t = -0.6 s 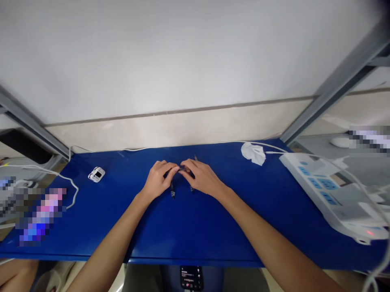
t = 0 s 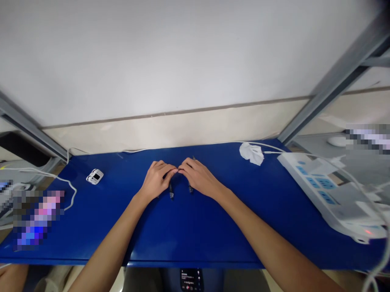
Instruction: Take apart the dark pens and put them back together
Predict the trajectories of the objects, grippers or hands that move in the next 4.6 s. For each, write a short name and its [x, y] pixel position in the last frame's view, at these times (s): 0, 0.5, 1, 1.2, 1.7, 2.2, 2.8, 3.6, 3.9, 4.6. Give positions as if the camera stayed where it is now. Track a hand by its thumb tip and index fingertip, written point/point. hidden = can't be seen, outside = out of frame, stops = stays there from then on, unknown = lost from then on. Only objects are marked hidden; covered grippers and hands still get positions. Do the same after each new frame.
dark gel pen: [178, 170] [178, 169] [175, 164] [175, 161] [176, 165] [179, 165] [179, 170] [179, 171] [179, 171] [178, 167]
left hand: [177, 171]/[178, 171] [175, 169]/[176, 172] [171, 168]/[173, 163] [166, 164]/[169, 158] [173, 169]/[176, 165] [174, 169]/[176, 165] [177, 173]/[179, 168] [176, 173]/[179, 170] [176, 173]/[179, 170] [175, 171]/[178, 164]
right hand: [181, 171]/[179, 170] [182, 170]/[180, 170] [194, 167]/[179, 163] [199, 164]/[182, 159] [193, 167]/[179, 164] [186, 167]/[185, 165] [184, 172]/[180, 172] [183, 173]/[180, 173] [182, 173]/[180, 173] [184, 171]/[179, 170]

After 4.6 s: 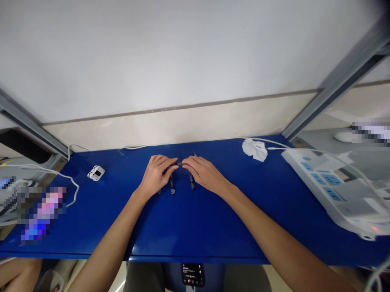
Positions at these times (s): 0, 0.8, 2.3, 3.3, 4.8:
dark gel pen: [180, 163] [181, 164] [219, 160] [216, 156] [205, 159]
dark gel pen: [160, 187] [160, 187] [160, 187] [164, 172] [155, 151]
left hand: [177, 168]/[179, 160] [175, 167]/[179, 162] [168, 163]/[166, 156] [164, 169]/[162, 168] [155, 150]/[156, 144]
right hand: [186, 167]/[181, 166] [186, 165]/[184, 166] [231, 139]/[230, 155] [229, 135]/[227, 147] [201, 161]/[196, 153]

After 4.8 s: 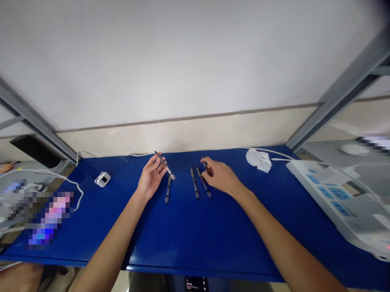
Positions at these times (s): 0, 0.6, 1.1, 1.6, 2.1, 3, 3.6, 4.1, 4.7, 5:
dark gel pen: [208, 169] [208, 170] [205, 172] [206, 188] stops
dark gel pen: [165, 165] [164, 166] [164, 166] [165, 163] [198, 158] [183, 172] [183, 171] [185, 174] stops
left hand: [160, 159]/[161, 153] [160, 160]/[161, 153] [161, 160]/[162, 153] [161, 160]/[161, 152] [177, 169]/[175, 163] [178, 169]/[180, 167] [179, 169]/[174, 167] [180, 170]/[180, 169] [183, 176]/[185, 173] [181, 176]/[185, 174]
right hand: [205, 171]/[200, 163] [205, 171]/[201, 162] [200, 170]/[201, 167] [200, 171]/[203, 174] [200, 166]/[197, 168] [188, 177]/[190, 178] [189, 176]/[192, 176] [189, 177]/[190, 179] [190, 178]/[186, 175] [189, 176]/[187, 177]

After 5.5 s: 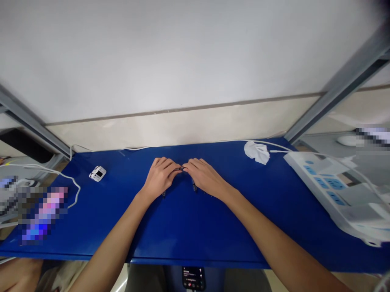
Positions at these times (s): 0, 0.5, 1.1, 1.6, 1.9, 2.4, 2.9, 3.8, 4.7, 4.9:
dark gel pen: [182, 168] [182, 165] [181, 161] [181, 160] [181, 159] [181, 161] [181, 161] [183, 170] stops
left hand: [180, 170]/[181, 168] [177, 169]/[182, 165] [175, 165]/[176, 161] [174, 164]/[176, 161] [173, 163]/[174, 160] [173, 164]/[175, 161] [174, 165]/[176, 162] [184, 173]/[183, 169] [181, 171]/[184, 168] [180, 170]/[183, 167]
right hand: [186, 170]/[184, 169] [194, 166]/[183, 163] [201, 162]/[189, 159] [202, 162]/[189, 159] [197, 161]/[191, 157] [196, 161]/[192, 159] [195, 162]/[190, 160] [187, 172]/[185, 172] [187, 171]/[183, 169] [188, 170]/[183, 170]

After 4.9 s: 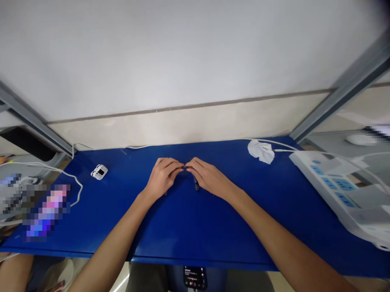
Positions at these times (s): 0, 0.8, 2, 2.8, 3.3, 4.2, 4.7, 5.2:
dark gel pen: [184, 167] [185, 167] [184, 164] [186, 160] [228, 157] [234, 157] [234, 154] [223, 144]
dark gel pen: [167, 182] [167, 182] [167, 182] [167, 182] [167, 182] [169, 180] [172, 172] [174, 160]
left hand: [182, 169]/[185, 166] [182, 169]/[185, 165] [176, 166]/[179, 162] [179, 168]/[181, 161] [173, 165]/[171, 163] [177, 170]/[167, 170] [168, 155]/[169, 162] [162, 151]/[168, 153]
right hand: [191, 169]/[185, 169] [190, 169]/[185, 169] [192, 165]/[190, 166] [197, 157]/[198, 157] [239, 137]/[239, 148] [253, 137]/[247, 153] [250, 135]/[246, 152] [231, 136]/[225, 139]

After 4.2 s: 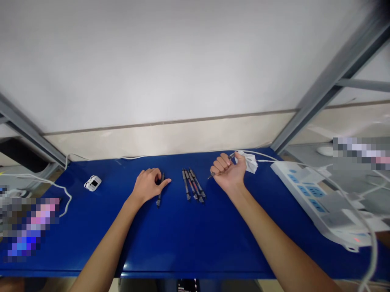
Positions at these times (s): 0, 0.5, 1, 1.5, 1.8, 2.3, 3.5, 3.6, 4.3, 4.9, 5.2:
dark gel pen: [221, 167] [221, 164] [210, 155] [201, 164] [198, 175] hidden hidden hidden hidden hidden hidden
dark gel pen: [161, 190] [163, 182] [164, 170] [163, 171] [163, 172] [169, 171] [170, 176] [172, 175] [176, 177] stops
left hand: [169, 180]/[160, 180] [160, 165]/[161, 172] [154, 162]/[160, 163] [154, 161]/[159, 164] [154, 161]/[159, 165] [162, 166]/[166, 166] [162, 171]/[162, 180] [167, 174]/[167, 173] [174, 180]/[177, 174] [176, 182]/[177, 179] [173, 179]/[177, 174]
right hand: [235, 149]/[231, 164] [233, 148]/[230, 163] [217, 148]/[212, 151] [201, 167]/[196, 155] [196, 170]/[197, 166] [182, 179]/[179, 172] [182, 177]/[179, 177] [183, 176]/[180, 176] [185, 176]/[179, 176] [181, 177]/[179, 179] [183, 177]/[178, 172]

